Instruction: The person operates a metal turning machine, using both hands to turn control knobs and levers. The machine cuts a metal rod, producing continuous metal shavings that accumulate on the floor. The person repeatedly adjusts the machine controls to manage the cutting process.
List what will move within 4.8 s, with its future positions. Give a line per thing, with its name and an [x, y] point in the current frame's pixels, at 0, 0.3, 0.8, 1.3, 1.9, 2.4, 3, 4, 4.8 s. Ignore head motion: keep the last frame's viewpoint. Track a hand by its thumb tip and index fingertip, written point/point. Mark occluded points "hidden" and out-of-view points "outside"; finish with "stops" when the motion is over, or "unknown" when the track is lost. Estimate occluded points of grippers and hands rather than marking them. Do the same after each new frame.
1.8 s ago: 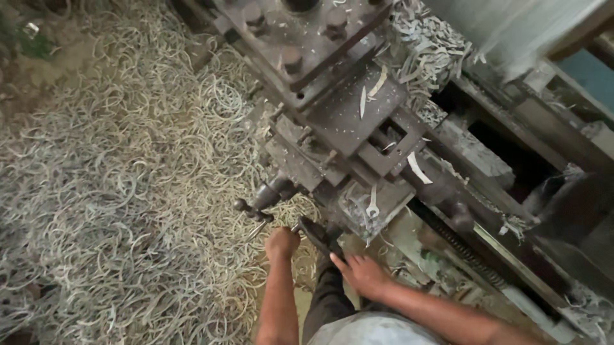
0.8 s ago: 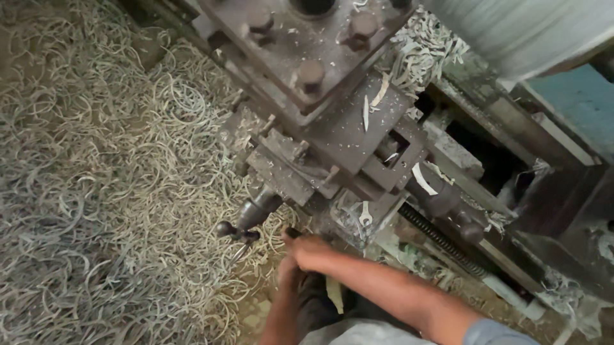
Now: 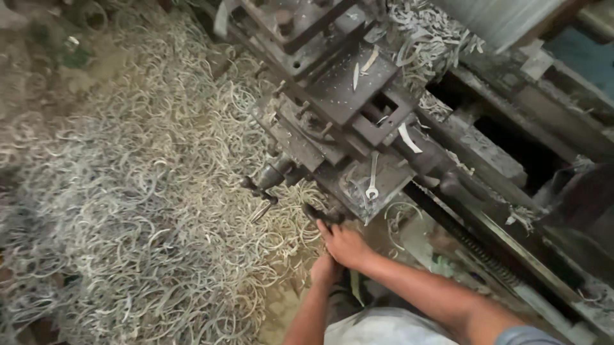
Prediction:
dark metal lathe handwheel: [327, 225] [330, 231] [321, 228] [317, 227] [320, 219] [315, 214] [332, 214] [328, 210] [321, 206]
left hand: [343, 261]/[339, 258] [339, 264]/[332, 265] [319, 246]/[312, 254] [298, 227]/[292, 232] [301, 216]/[298, 219] [312, 222]/[307, 226] [333, 238]/[333, 237] [325, 230]/[324, 232] [304, 211]/[302, 211]
right hand: [331, 243]/[321, 221] [334, 243]/[315, 218] [303, 220]/[305, 217] [317, 240]/[317, 215] [334, 239]/[316, 221] [294, 203]/[295, 200] [300, 197]/[304, 189] [312, 192]/[308, 179] [327, 225]/[321, 205]

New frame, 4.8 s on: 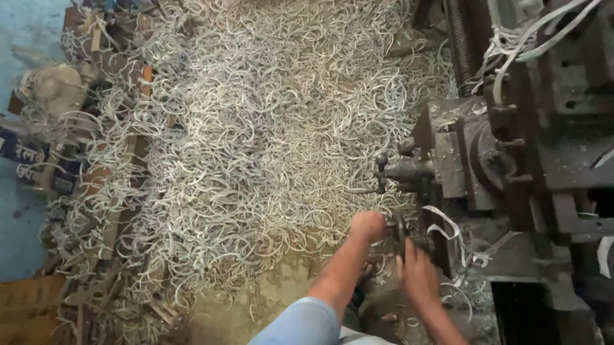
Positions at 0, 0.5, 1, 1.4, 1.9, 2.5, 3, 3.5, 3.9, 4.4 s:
dark metal lathe handwheel: [402, 240] [402, 245] [395, 244] [398, 256] [404, 248] [403, 244] [403, 244] [405, 246] [398, 244] [398, 249]
left hand: [381, 230]/[378, 228] [377, 224]/[374, 223] [373, 233]/[370, 231] [381, 251]/[375, 248] [389, 272]/[383, 268] [387, 278]/[384, 275] [388, 261]/[385, 262] [390, 257]/[386, 257] [382, 240]/[377, 241] [380, 226]/[375, 223]
right hand: [398, 260]/[408, 240] [393, 279]/[405, 256] [399, 257]/[401, 225] [392, 233]/[400, 225] [393, 213]/[401, 208] [404, 253]/[411, 221] [396, 224]/[402, 205] [399, 220]/[399, 215] [388, 206]/[393, 207] [393, 279]/[406, 252]

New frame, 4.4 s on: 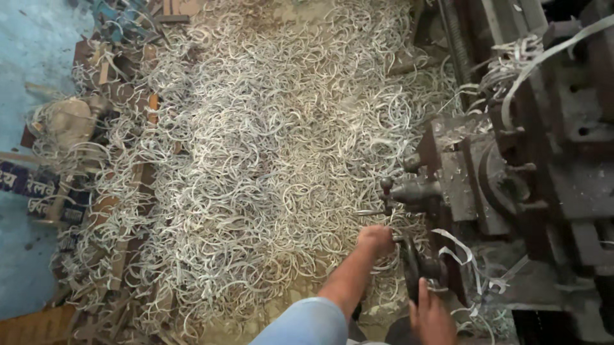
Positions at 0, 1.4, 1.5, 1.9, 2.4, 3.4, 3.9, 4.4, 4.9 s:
dark metal lathe handwheel: [413, 270] [420, 269] [420, 267] [422, 271] [417, 266] [421, 267] [415, 256] [422, 269] [415, 263]
left hand: [392, 245]/[387, 242] [404, 282]/[394, 278] [406, 288]/[396, 284] [403, 299]/[402, 297] [404, 309]/[401, 305] [405, 282]/[401, 283] [402, 271]/[398, 268] [395, 246]/[392, 240] [392, 237]/[387, 234]
right hand: [409, 304]/[421, 275] [411, 245]/[413, 237] [410, 240]/[414, 234] [417, 263]/[426, 247] [424, 278]/[426, 245] [414, 239]/[413, 232] [406, 229]/[409, 226] [418, 305]/[434, 282] [410, 299]/[420, 281]

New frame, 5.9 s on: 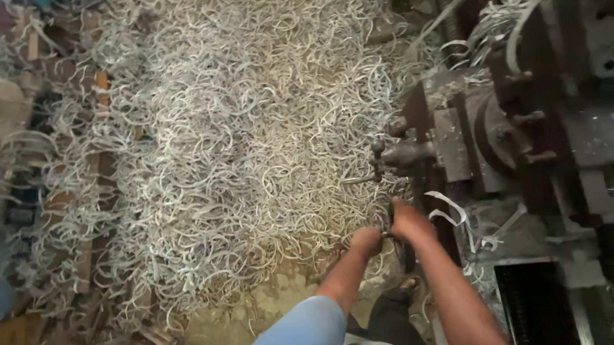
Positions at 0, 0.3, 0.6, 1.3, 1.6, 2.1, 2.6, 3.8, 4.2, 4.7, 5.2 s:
dark metal lathe handwheel: [402, 239] [402, 234] [403, 235] [406, 233] [407, 235] [402, 238] [384, 231] [392, 220] [392, 230] [394, 218] [395, 227]
left hand: [380, 239]/[377, 235] [382, 252]/[380, 249] [385, 260]/[384, 257] [395, 263]/[391, 262] [397, 251]/[391, 253] [385, 228]/[381, 228] [363, 209]/[354, 205] [370, 231]/[361, 225] [370, 249]/[368, 248] [380, 258]/[374, 255] [385, 261]/[382, 260]
right hand: [396, 226]/[398, 201] [394, 209]/[393, 200] [400, 226]/[409, 207] [411, 225]/[412, 198] [403, 219]/[402, 199] [392, 210]/[400, 200] [389, 265]/[398, 259] [374, 197]/[375, 187] [388, 206]/[390, 199] [392, 240]/[403, 214] [400, 226]/[401, 195]

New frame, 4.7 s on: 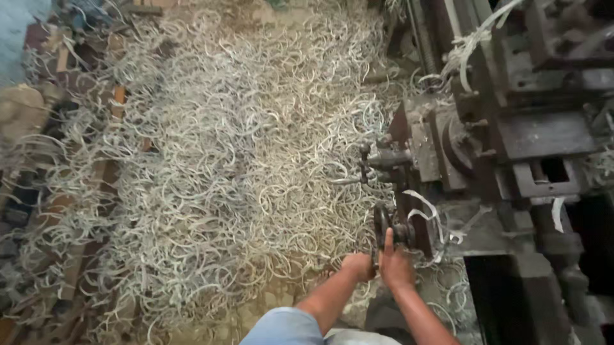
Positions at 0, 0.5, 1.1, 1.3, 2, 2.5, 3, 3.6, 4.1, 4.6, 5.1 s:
dark metal lathe handwheel: [384, 236] [385, 245] [381, 246] [384, 249] [383, 235] [383, 243] [380, 240] [388, 247] [384, 240] stops
left hand: [370, 275]/[365, 273] [375, 277]/[372, 277] [373, 266]/[370, 267] [371, 258]/[366, 257] [364, 223]/[359, 222] [362, 222]/[358, 221] [359, 235]/[359, 233] [371, 259]/[366, 259] [372, 273]/[369, 272] [378, 276]/[372, 273] [377, 253]/[373, 253]
right hand: [382, 256]/[392, 230] [390, 244]/[390, 215] [380, 235]/[382, 213] [377, 225]/[377, 214] [381, 244]/[392, 226] [379, 271]/[391, 252] [380, 255]/[388, 220] [382, 227]/[381, 212] [380, 238]/[392, 221] [390, 251]/[396, 220] [386, 228]/[385, 209]

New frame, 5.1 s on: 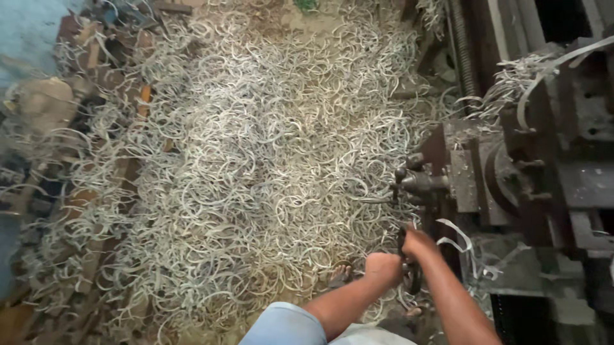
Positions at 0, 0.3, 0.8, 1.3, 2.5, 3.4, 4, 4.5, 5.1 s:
dark metal lathe handwheel: [410, 261] [411, 263] [405, 263] [403, 259] [404, 254] [382, 248] [388, 241] [388, 238] [389, 233]
left hand: [398, 272]/[394, 272] [396, 260]/[392, 258] [387, 239]/[384, 234] [379, 238]/[378, 238] [386, 280]/[378, 278] [371, 264]/[362, 262] [374, 229]/[364, 229] [371, 215]/[361, 212] [375, 229]/[366, 227]
right hand: [408, 246]/[408, 226] [400, 232]/[404, 226] [403, 296]/[418, 267] [399, 284]/[417, 262] [403, 223]/[412, 220] [378, 228]/[380, 218] [388, 233]/[403, 221] [391, 275]/[395, 254] [398, 227]/[401, 212]

